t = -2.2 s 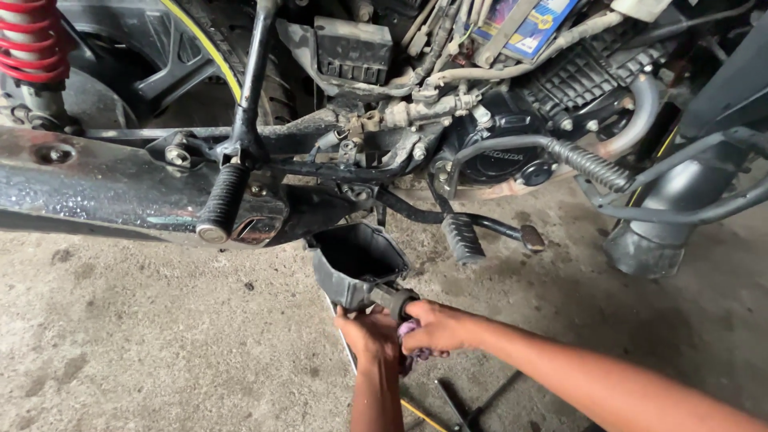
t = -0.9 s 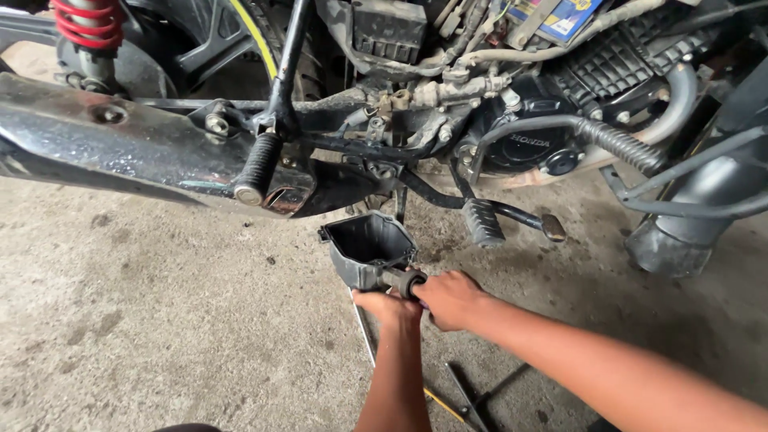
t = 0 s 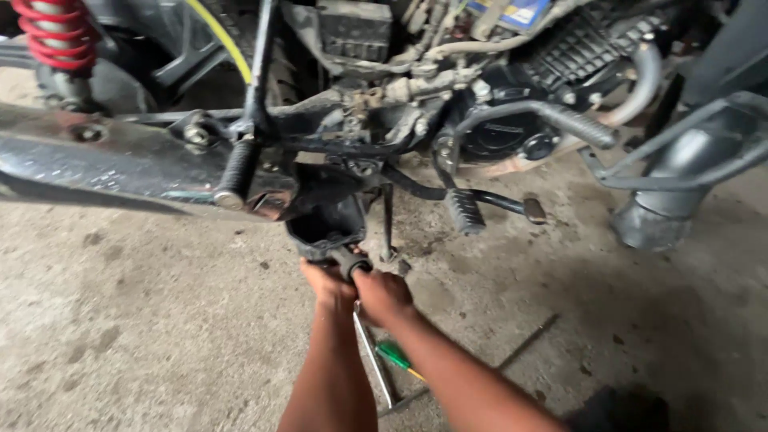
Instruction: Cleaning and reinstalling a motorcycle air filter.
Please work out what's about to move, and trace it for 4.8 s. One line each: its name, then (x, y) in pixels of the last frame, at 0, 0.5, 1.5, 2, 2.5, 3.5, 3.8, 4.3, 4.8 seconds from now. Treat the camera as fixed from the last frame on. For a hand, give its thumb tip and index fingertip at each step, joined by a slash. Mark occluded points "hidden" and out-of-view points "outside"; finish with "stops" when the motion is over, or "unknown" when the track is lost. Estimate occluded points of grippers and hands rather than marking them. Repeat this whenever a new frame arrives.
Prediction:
black plastic air filter cover: (328, 228) (332, 228) (313, 230) (300, 232) (290, 231) (293, 242) (314, 238) (330, 232) (314, 236)
pink cleaning rag: hidden hidden (363, 274) (354, 252) (354, 258) (346, 272) (349, 280) (348, 318) (386, 304)
left hand: (305, 250)/(336, 236) (311, 251)/(342, 238) (279, 240)/(302, 225) (248, 243)/(282, 224) (264, 256)/(293, 247) (274, 256)/(292, 233) (284, 264)/(305, 246) (288, 248)/(316, 251) (282, 254)/(304, 253)
right hand: (361, 297)/(361, 282) (359, 309)/(360, 290) (365, 258)/(363, 261) (341, 255)/(356, 255) (339, 258)/(343, 272) (345, 304)/(340, 276) (335, 307)/(335, 298) (341, 314)/(335, 306) (387, 291)/(376, 285)

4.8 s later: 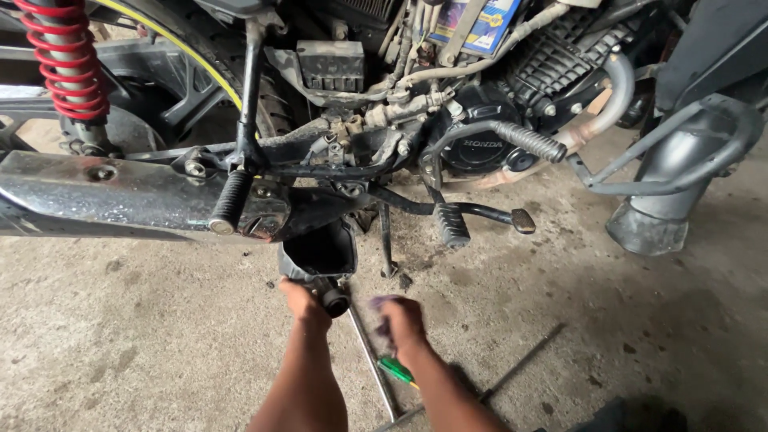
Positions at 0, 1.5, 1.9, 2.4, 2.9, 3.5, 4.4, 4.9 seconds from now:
black plastic air filter cover: (318, 257) (369, 288) (363, 289) (365, 287) (366, 291) (361, 283) (370, 283) (358, 271)
pink cleaning rag: (384, 322) (418, 263) (398, 271) (406, 266) (391, 269) (406, 246) (376, 287) (372, 293)
left hand: (287, 275)/(310, 274) (322, 292)/(353, 308) (312, 296)/(344, 312) (316, 292)/(341, 308) (319, 294)/(340, 308) (315, 291)/(336, 303) (323, 290)/(341, 299) (311, 281)/(337, 293)
right hand: (385, 309)/(375, 303) (391, 287)/(414, 252) (398, 269)/(404, 265) (399, 261)/(415, 240) (394, 273)/(405, 262) (413, 247)/(409, 249) (377, 290)/(375, 280) (376, 289)/(381, 292)

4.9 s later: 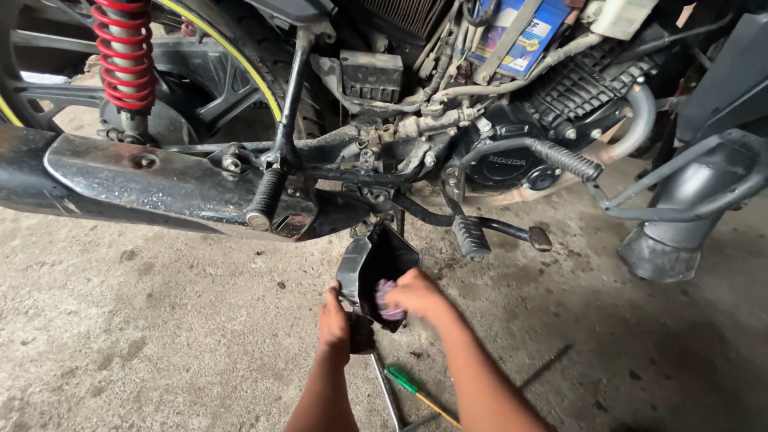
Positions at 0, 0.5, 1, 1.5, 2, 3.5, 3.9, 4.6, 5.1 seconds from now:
black plastic air filter cover: (377, 277) (381, 276) (384, 279) (433, 267) (456, 190) (376, 96) outside outside outside
pink cleaning rag: (389, 300) (385, 301) (401, 274) (483, 191) (528, 238) (463, 216) (468, 150) (455, 132) (482, 123)
left hand: (331, 283)/(353, 297) (335, 284)/(358, 300) (337, 283)/(370, 295) (363, 227)/(396, 245) (407, 167)/(419, 141) (265, 37)/(275, 63) outside outside outside
right hand: (393, 296)/(398, 299) (390, 303)/(389, 298) (399, 231)/(401, 237) (488, 143)/(486, 144) (511, 158)/(491, 157) (457, 131)/(442, 127) (461, 64)/(465, 67) (417, 58)/(424, 34) (426, 56)/(429, 47)

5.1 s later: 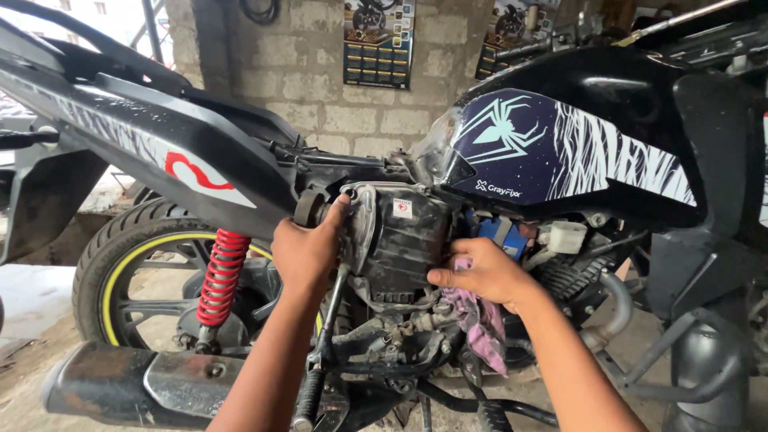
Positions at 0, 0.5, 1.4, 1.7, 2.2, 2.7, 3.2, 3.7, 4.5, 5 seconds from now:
black plastic air filter cover: (394, 238) (386, 230) (401, 253) (393, 255) (402, 275) (404, 268) (402, 266) (433, 243) (403, 237) (393, 227)
pink cleaning rag: (476, 318) (463, 310) (475, 331) (501, 380) hidden hidden hidden hidden hidden hidden
left hand: (343, 199)/(304, 228) (331, 207)/(306, 238) (329, 219)/(323, 219) (321, 212)/(323, 215) (333, 224)/(327, 224) (347, 219)/(347, 234) (340, 216)/(341, 227) (341, 271)/(355, 234) (342, 292)/(353, 249) (336, 288)/(355, 243)
right hand: (430, 278)/(432, 265) (428, 267)/(437, 240) (442, 274)/(445, 284) (444, 334)/(447, 330) (441, 302)/(444, 310) (415, 334)/(443, 225) (398, 340)/(445, 223) (439, 302)/(483, 213) (406, 293)/(445, 211) (398, 273)/(438, 199)

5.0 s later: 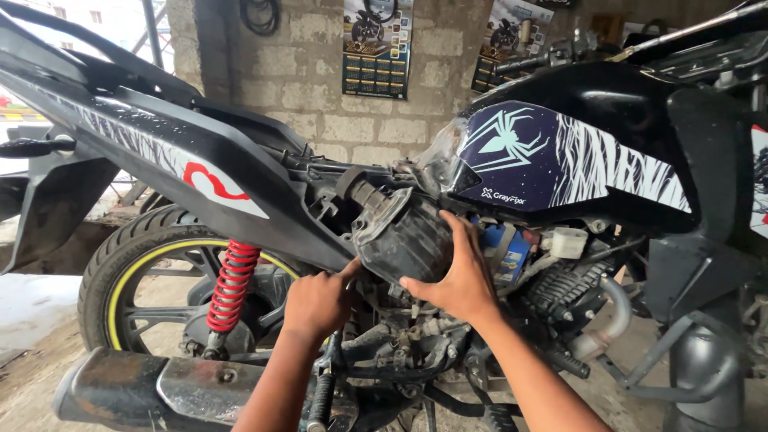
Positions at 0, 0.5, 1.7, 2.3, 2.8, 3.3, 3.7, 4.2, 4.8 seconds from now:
black plastic air filter cover: (402, 236) (403, 228) (400, 234) (389, 237) (391, 237) (392, 239) (391, 240) (392, 238) (377, 226)
left hand: (343, 296)/(362, 251) (338, 263)/(339, 228) (340, 254)/(344, 229) (355, 264)/(338, 231) (350, 272)/(338, 230) (341, 268)/(340, 231) (343, 266)/(343, 227) stops
right hand: (407, 282)/(446, 209) (406, 269)/(445, 200) (402, 284)/(434, 207) (400, 288)/(433, 207) (408, 294)/(428, 205) (391, 296)/(410, 199) (391, 294)/(409, 197) (392, 291)/(392, 198) (371, 278)/(344, 201)

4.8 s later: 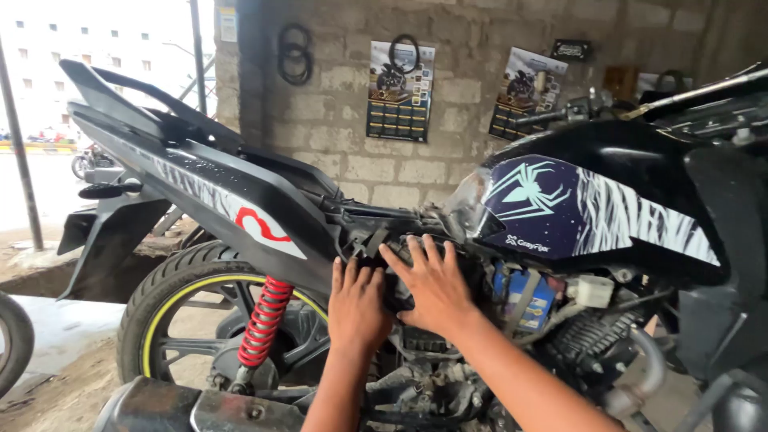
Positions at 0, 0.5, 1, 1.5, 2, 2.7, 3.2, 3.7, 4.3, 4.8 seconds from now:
black plastic air filter cover: (414, 266) (411, 265) (424, 264) (435, 277) stops
left hand: (383, 300)/(378, 267) (387, 293)/(380, 268) (384, 288)/(380, 262) (415, 304)/(389, 274) (413, 301)/(390, 274) (387, 304)/(384, 266) (383, 299)/(382, 265) (378, 304)/(385, 269) (396, 308)/(386, 266) (401, 309)/(383, 261)
right hand: (405, 318)/(384, 241) (386, 263)/(375, 229) (387, 272)/(379, 229) (445, 332)/(489, 267) (444, 326)/(478, 267) (441, 328)/(474, 258) (438, 322)/(472, 265) stops

